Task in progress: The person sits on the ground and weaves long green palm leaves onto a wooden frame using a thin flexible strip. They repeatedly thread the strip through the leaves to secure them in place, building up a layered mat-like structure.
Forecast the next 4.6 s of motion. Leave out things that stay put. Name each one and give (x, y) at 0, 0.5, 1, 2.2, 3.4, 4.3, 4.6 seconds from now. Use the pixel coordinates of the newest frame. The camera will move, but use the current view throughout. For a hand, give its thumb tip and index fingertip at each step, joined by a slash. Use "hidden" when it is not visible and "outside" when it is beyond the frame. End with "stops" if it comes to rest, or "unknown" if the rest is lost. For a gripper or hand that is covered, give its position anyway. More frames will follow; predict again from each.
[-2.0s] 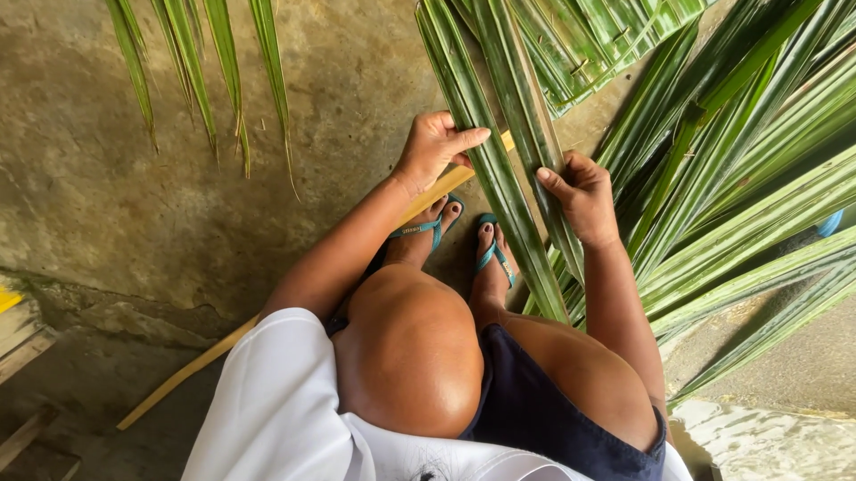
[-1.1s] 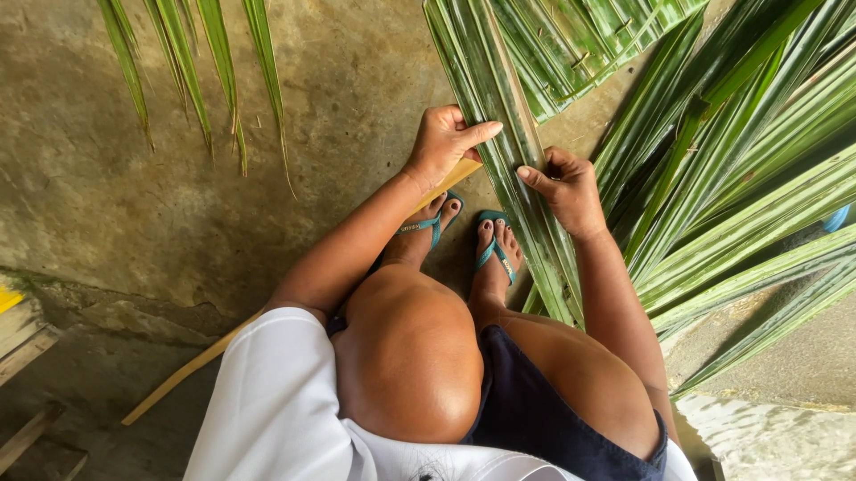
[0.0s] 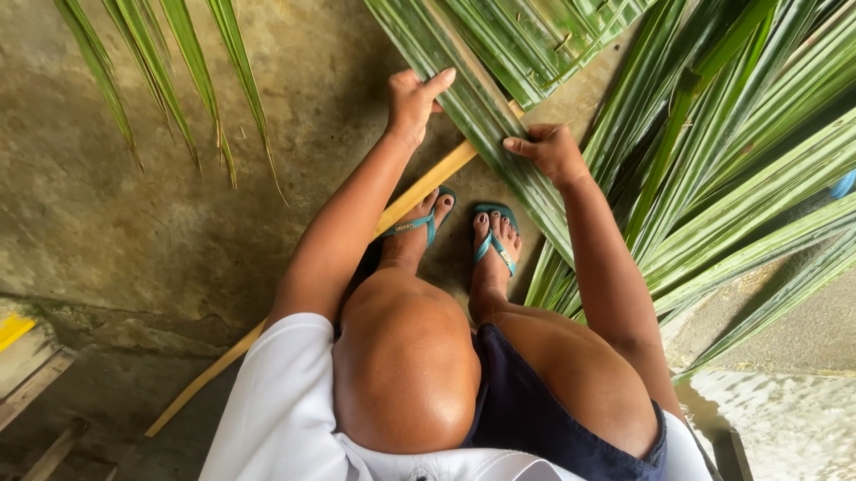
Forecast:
pair of long green palm leaves: (475, 107) (475, 98) (480, 98) (511, 99) (505, 90) (529, 119) (529, 118)
left hand: (455, 71)/(428, 91) (456, 60)/(427, 81) (491, 93)/(451, 94) (529, 105)/(526, 101) (526, 105)/(508, 99) (536, 101)/(527, 102) (534, 101)/(528, 101)
right hand: (502, 142)/(543, 149) (505, 129)/(543, 142) (503, 125)/(538, 136) (530, 118)/(572, 133) (543, 122)/(560, 112) (531, 154)/(562, 130) (530, 145)/(563, 129)

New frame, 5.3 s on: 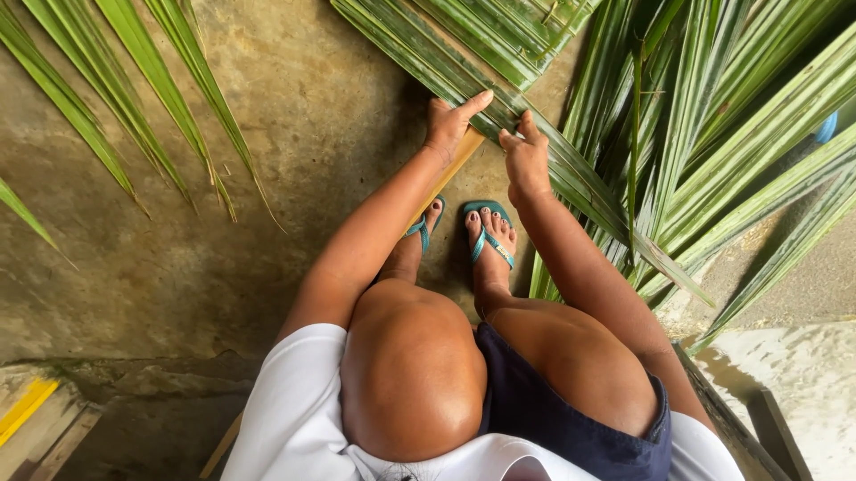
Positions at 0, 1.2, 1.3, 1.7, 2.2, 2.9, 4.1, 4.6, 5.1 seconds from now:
pair of long green palm leaves: (490, 110) (444, 73) (431, 67) (416, 60) (412, 54) (406, 58) (415, 40) (395, 37) (386, 29)
left hand: (493, 96)/(459, 106) (485, 95)/(467, 108) (485, 102)/(470, 114) (379, 25)/(351, 55) (489, 80)/(475, 94) (490, 73)/(470, 90) (485, 54)/(442, 95) (470, 61)/(439, 96) (475, 64)/(445, 99)
right hand: (502, 132)/(527, 114) (490, 86)/(493, 88) (492, 86)/(495, 89) (498, 94)/(506, 96) (493, 88)/(508, 86) (527, 92)/(519, 99) (486, 117)/(468, 135) (496, 66)/(501, 89) (467, 64)/(471, 30)

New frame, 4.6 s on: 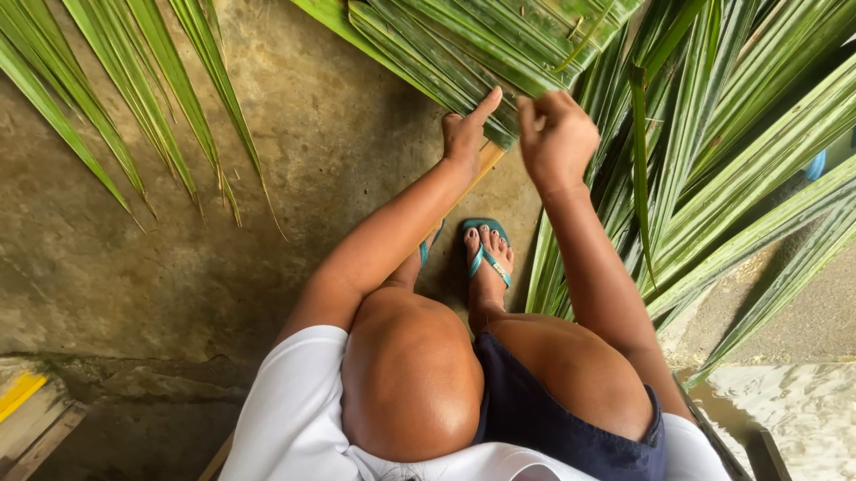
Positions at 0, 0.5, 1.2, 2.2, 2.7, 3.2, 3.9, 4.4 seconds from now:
pair of long green palm leaves: (431, 64) (423, 57) (447, 70) (457, 66) (456, 61) (461, 49) (442, 75) (439, 69)
woven palm leaf panel: (535, 32) (535, 32) (535, 32) (535, 32) (535, 32) (555, 34) (522, 42) (516, 38)
long bamboo slat: (479, 168) (479, 168) (479, 168) (479, 168) (479, 168) (479, 199) (473, 197) (472, 194)
left hand: (501, 90)/(468, 121) (504, 93)/(473, 124) (514, 90)/(506, 96) (527, 83)/(509, 99) (526, 83)/(506, 103) (534, 69)/(527, 84) (500, 88)/(498, 95) (504, 84)/(496, 92)
right hand: (526, 96)/(530, 117) (499, 92)/(503, 62) (541, 126)/(539, 104) (543, 127)/(529, 141) (518, 146)/(510, 146) (524, 138)/(521, 137) (533, 121)/(539, 109) (537, 107)/(540, 110)

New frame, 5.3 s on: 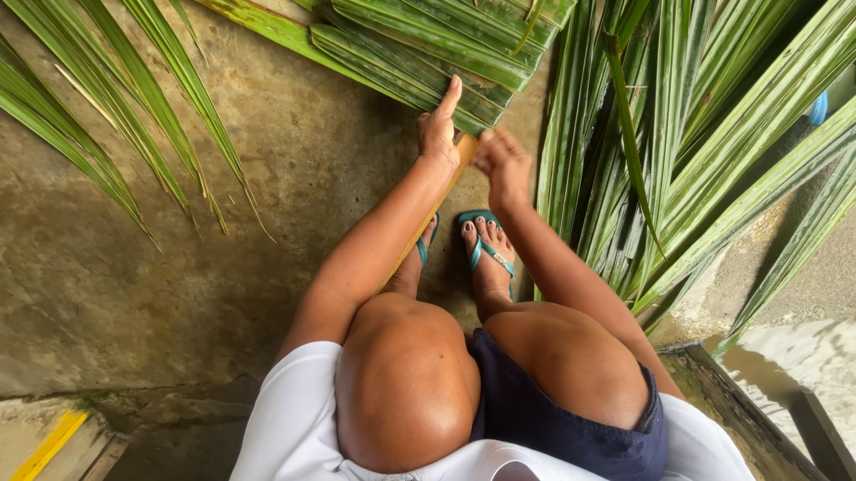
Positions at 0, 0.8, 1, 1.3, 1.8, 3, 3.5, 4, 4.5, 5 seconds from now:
pair of long green palm leaves: (399, 73) (399, 72) (405, 72) (404, 66) (407, 54) (400, 54) (402, 55) (405, 51) (407, 54) (418, 56)
woven palm leaf panel: (461, 32) (466, 34) (472, 32) (471, 30) (477, 24) (481, 20) (491, 18) (488, 20) (489, 24) (494, 27)
long bamboo slat: (439, 198) (438, 200) (441, 198) (439, 196) (438, 193) (437, 180) (442, 179) (439, 179) (448, 175) (448, 172)
left hand: (462, 78)/(459, 90) (466, 77)/(466, 95) (475, 81)/(476, 99) (474, 79)/(451, 110) (478, 73)/(461, 110) (468, 72)/(467, 71) (473, 63)/(469, 68) (460, 77)/(447, 89) (481, 64)/(470, 81) (482, 61)/(470, 86)
right hand: (485, 132)/(492, 122) (481, 143)/(478, 142) (497, 131)/(493, 129) (501, 129)/(496, 129) (488, 122)/(484, 127) (480, 52)/(533, 67) (484, 50)/(539, 69) (484, 52)/(537, 69) (485, 52)/(540, 69) (509, 51)/(538, 62)

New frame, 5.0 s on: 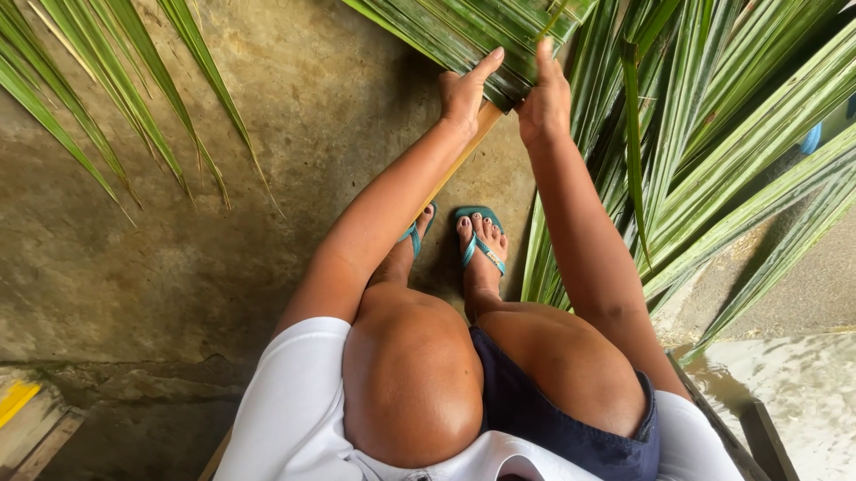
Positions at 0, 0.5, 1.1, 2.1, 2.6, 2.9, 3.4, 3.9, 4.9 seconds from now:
pair of long green palm leaves: (439, 40) (442, 37) (438, 39) (435, 43) (424, 28) (415, 24) (416, 26) (412, 32) (406, 34)
woven palm leaf panel: (519, 19) (519, 20) (513, 22) (504, 27) outside outside outside outside outside
long bamboo slat: (457, 163) (454, 162) (447, 164) (440, 174) (434, 188) (425, 183) (444, 159) (471, 129) hidden
left hand: (504, 52)/(488, 77) (505, 51)/(490, 63) (477, 78)/(471, 83) (485, 82)/(475, 84) (481, 89)/(476, 84) (473, 92)/(465, 85) (479, 98)/(460, 96) (485, 98)/(474, 105) (488, 107)/(477, 120)
right hand: (534, 45)/(556, 61) (522, 75)/(533, 80) (507, 61)/(524, 66) (505, 64)/(510, 70) (505, 69)/(511, 76) (490, 77)/(507, 88) (494, 82)/(504, 84) stops

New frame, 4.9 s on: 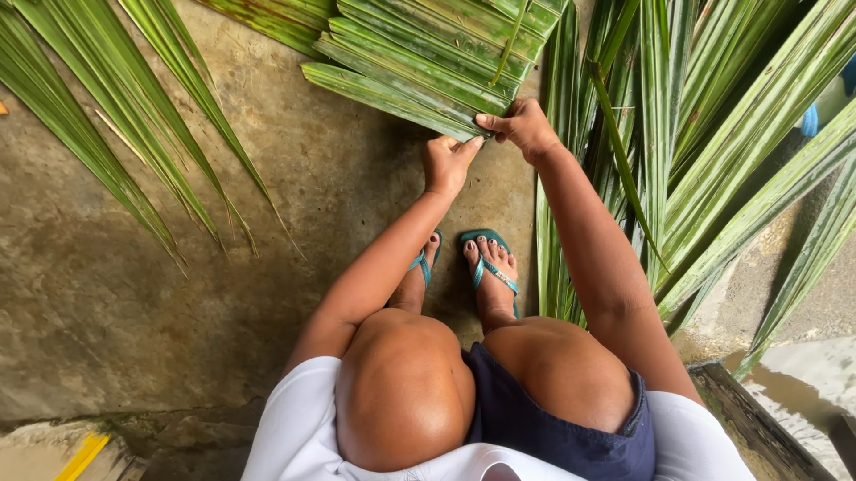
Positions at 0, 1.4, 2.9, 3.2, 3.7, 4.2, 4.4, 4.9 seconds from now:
woven palm leaf panel: (455, 40) (459, 44) (463, 47) (470, 50) (475, 45) (482, 46) (488, 42) (488, 35)
left hand: (479, 143)/(470, 155) (481, 142)/(472, 151) (478, 113)/(474, 117) (481, 115)/(480, 113) (481, 91)/(456, 107) (483, 104)/(456, 135) (483, 108)/(461, 120) (484, 107)/(463, 116)
right hand: (481, 122)/(490, 121) (489, 121)/(490, 137) (479, 104)/(505, 93) (487, 86)/(534, 91) (515, 82)/(539, 89) (551, 74)/(545, 93) (511, 105)/(515, 93) (501, 99)/(518, 95)

